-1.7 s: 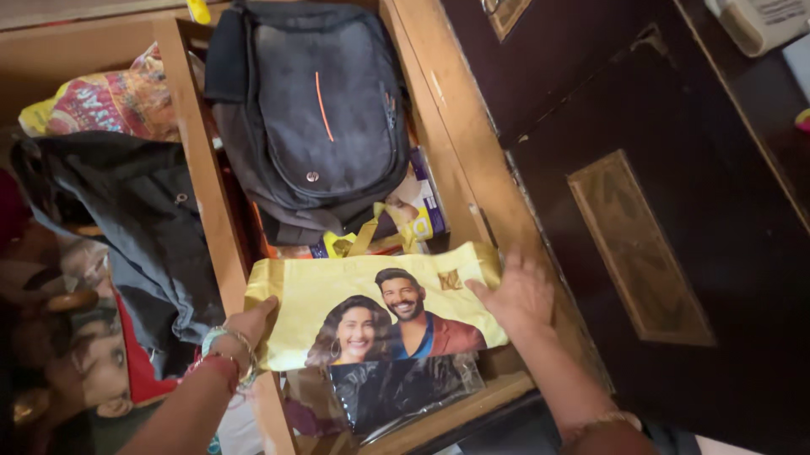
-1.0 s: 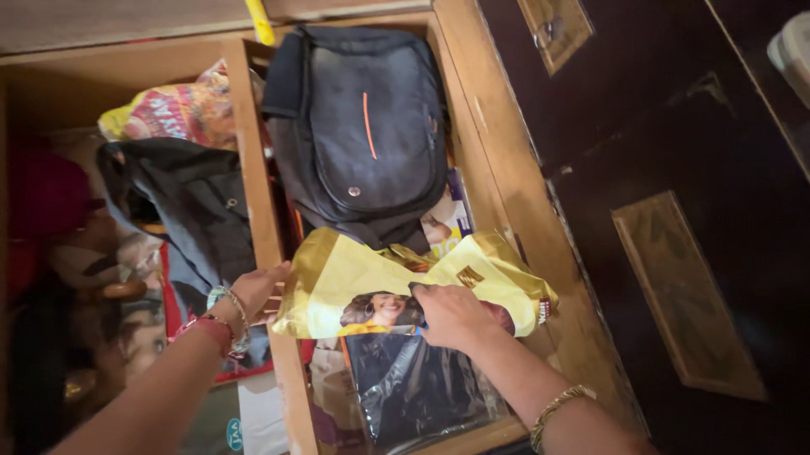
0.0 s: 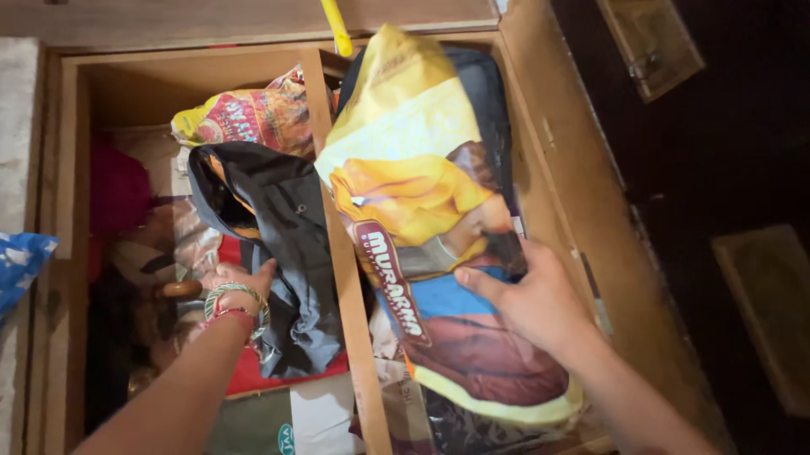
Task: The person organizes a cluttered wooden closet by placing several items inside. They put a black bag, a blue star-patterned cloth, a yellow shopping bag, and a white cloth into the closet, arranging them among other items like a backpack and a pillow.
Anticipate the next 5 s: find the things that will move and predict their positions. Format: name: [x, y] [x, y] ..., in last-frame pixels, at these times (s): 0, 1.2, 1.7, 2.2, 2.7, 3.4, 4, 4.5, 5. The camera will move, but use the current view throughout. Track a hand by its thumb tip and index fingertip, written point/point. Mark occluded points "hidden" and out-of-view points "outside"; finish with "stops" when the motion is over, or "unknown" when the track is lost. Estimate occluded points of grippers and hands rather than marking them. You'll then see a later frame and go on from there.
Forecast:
yellow printed shopping bag: [437, 240] [300, 280] [269, 266] [240, 236] [238, 212] [242, 220] [243, 217] [248, 221] [273, 236]
gray and black duffel bag: [272, 253] [210, 254] [213, 246] [195, 232] [195, 232] [266, 283] [270, 288] [258, 276] [231, 216]
left hand: [275, 263]/[226, 272] [168, 289]/[157, 250] [166, 286]/[170, 239] [259, 323]/[227, 238] [210, 261]/[195, 217] [212, 267]/[202, 222] [205, 271]/[196, 222] [234, 265]/[238, 234] [306, 280]/[311, 268]
right hand: [461, 277]/[471, 265] [306, 257]/[312, 252] [276, 223]/[277, 221] [259, 205]/[258, 206] [264, 196]/[256, 228] [266, 292]/[272, 285] [271, 292]/[271, 287] [309, 293]/[310, 296] [332, 299]/[332, 296]

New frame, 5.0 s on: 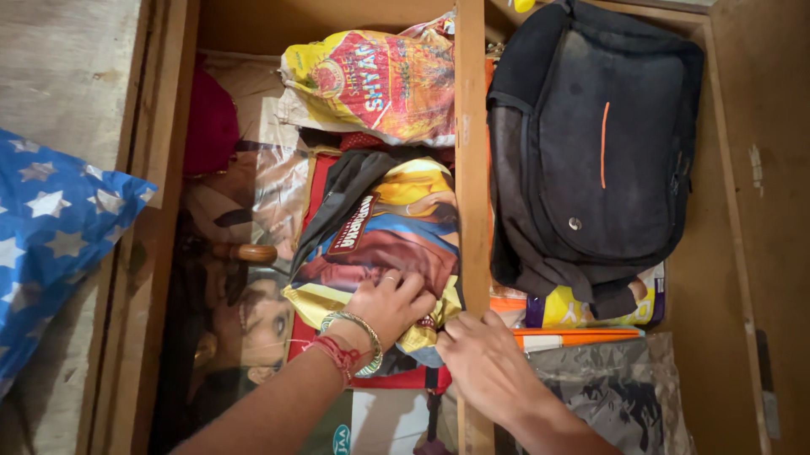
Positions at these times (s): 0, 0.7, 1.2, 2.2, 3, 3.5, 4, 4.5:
yellow printed shopping bag: [386, 250] [363, 250] [368, 253] [371, 255] [394, 264] [390, 284] [391, 294] [379, 317]
gray and black duffel bag: [342, 215] [323, 217] [324, 205] [324, 246] [333, 283] [336, 295] [353, 289] [364, 296]
left hand: [414, 313]/[422, 300] [372, 329]/[395, 309] [394, 340]/[416, 306] [287, 278]/[275, 275] [308, 258]/[274, 244] [284, 341]/[273, 363] [416, 269]/[432, 247] [404, 240]/[417, 233]
right hand: [453, 356]/[450, 349] [431, 299]/[431, 289] [427, 356]/[427, 336] [330, 320]/[309, 274] [380, 337]/[392, 327] [394, 401]/[406, 385] [420, 304]/[428, 281] [429, 324]/[432, 295]

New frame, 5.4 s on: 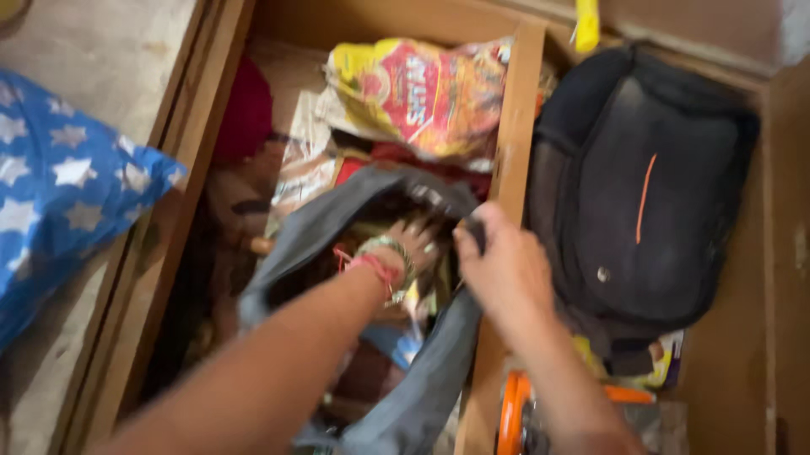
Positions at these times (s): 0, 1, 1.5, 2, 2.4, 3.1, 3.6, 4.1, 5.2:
yellow printed shopping bag: [392, 329] [396, 325] [390, 308] [400, 283] [406, 345] hidden hidden hidden hidden
gray and black duffel bag: [373, 310] [375, 314] [373, 287] [389, 272] [384, 262] [385, 247] stops
left hand: [421, 270]/[443, 247] [370, 261]/[329, 227] [331, 266]/[317, 269] [355, 254]/[351, 248] [366, 329]/[382, 266] [384, 368]/[406, 264] outside outside outside
right hand: [454, 233]/[477, 227] [396, 304]/[406, 265] [459, 271]/[471, 272] [467, 250]/[492, 206] [436, 309]/[432, 223] [460, 427]/[495, 346] outside outside outside

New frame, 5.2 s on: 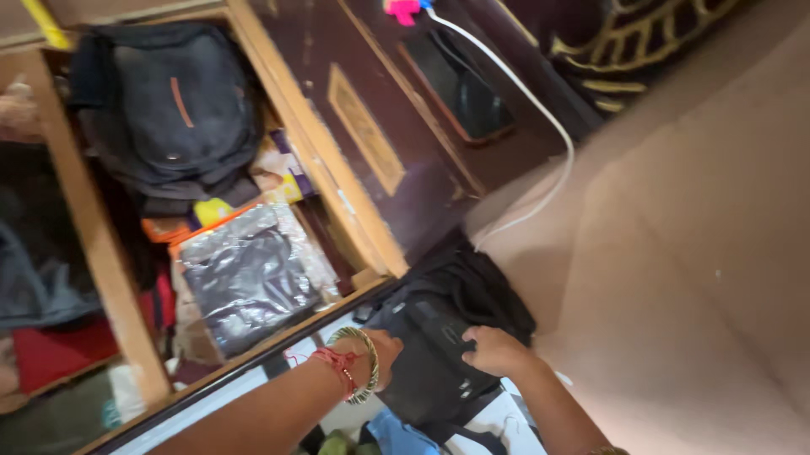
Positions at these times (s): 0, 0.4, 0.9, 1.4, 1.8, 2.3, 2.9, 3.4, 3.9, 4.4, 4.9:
plain black backpack: [443, 335] [443, 335] [447, 355] [449, 355] [431, 370] [429, 383] [403, 377] [444, 369] outside [132, 327] [60, 340]
left hand: [380, 374]/[388, 353] [418, 360]/[423, 345] [407, 360]/[409, 349] [415, 368]/[412, 350] [409, 365]/[384, 380] [390, 395]/[376, 400] [367, 411]/[346, 402] [307, 246]/[298, 278] outside [91, 268]/[84, 258] outside
right hand: [465, 357]/[466, 336] [475, 334]/[473, 312] [474, 321]/[483, 301] [469, 339]/[477, 330] [416, 410]/[421, 400] [470, 351]/[481, 321] [489, 413]/[471, 369] [568, 399]/[520, 325] outside [135, 347]/[136, 331] outside

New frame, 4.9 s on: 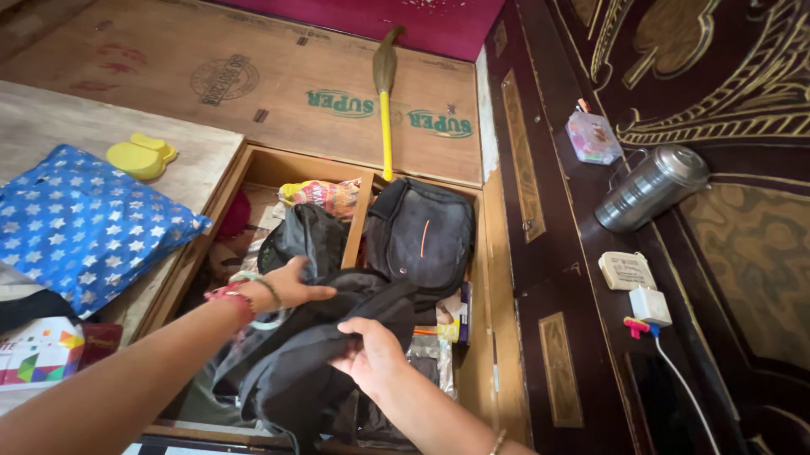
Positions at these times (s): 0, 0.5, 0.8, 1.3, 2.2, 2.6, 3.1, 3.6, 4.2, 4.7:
plain black backpack: [316, 354] [302, 355] [282, 363] [298, 370] [252, 370] [263, 388] [248, 395] [279, 373] [338, 369] [336, 373]
left hand: [331, 297]/[306, 261] [293, 312]/[291, 282] [279, 318]/[288, 284] [249, 412]/[273, 389] [260, 410]/[253, 383] [253, 394]/[256, 364] [231, 376]/[230, 346] [230, 425]/[239, 387] [355, 421]/[355, 391] [316, 296]/[332, 294]
right hand: [344, 326]/[339, 323] [330, 329]/[325, 329] [324, 314]/[339, 308] [367, 357]/[357, 338] [323, 392]/[325, 380] [278, 374]/[282, 373] [296, 324]/[291, 318] [368, 287]/[375, 285] [403, 289]/[408, 288] [380, 297]/[384, 296]

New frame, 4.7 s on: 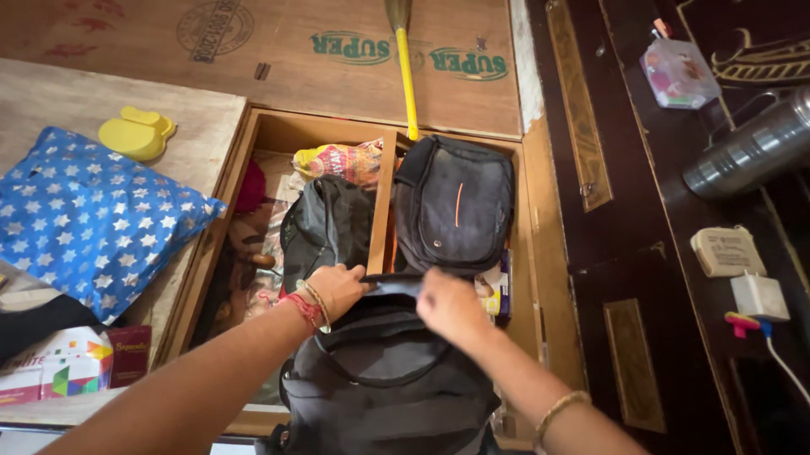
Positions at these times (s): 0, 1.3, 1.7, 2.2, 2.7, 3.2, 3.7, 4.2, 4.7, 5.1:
plain black backpack: [386, 379] [376, 378] [375, 377] [376, 385] [381, 383] [383, 390] [365, 391] [369, 389] [374, 388] [380, 385]
left hand: [354, 293]/[371, 288] [353, 289]/[356, 285] [353, 335]/[352, 328] [354, 342]/[357, 336] [340, 331]/[345, 316] [329, 306]/[343, 303] [287, 297]/[301, 295] [352, 342]/[340, 329] [361, 321]/[355, 311] [403, 339]/[402, 312]
right hand: [427, 294]/[432, 292] [408, 309]/[416, 308] [400, 299]/[403, 296] [465, 312]/[466, 308] [465, 339]/[442, 328] [453, 342]/[445, 330] [431, 339]/[424, 335] [462, 330]/[470, 327] [454, 333]/[468, 343] [449, 327]/[460, 336]

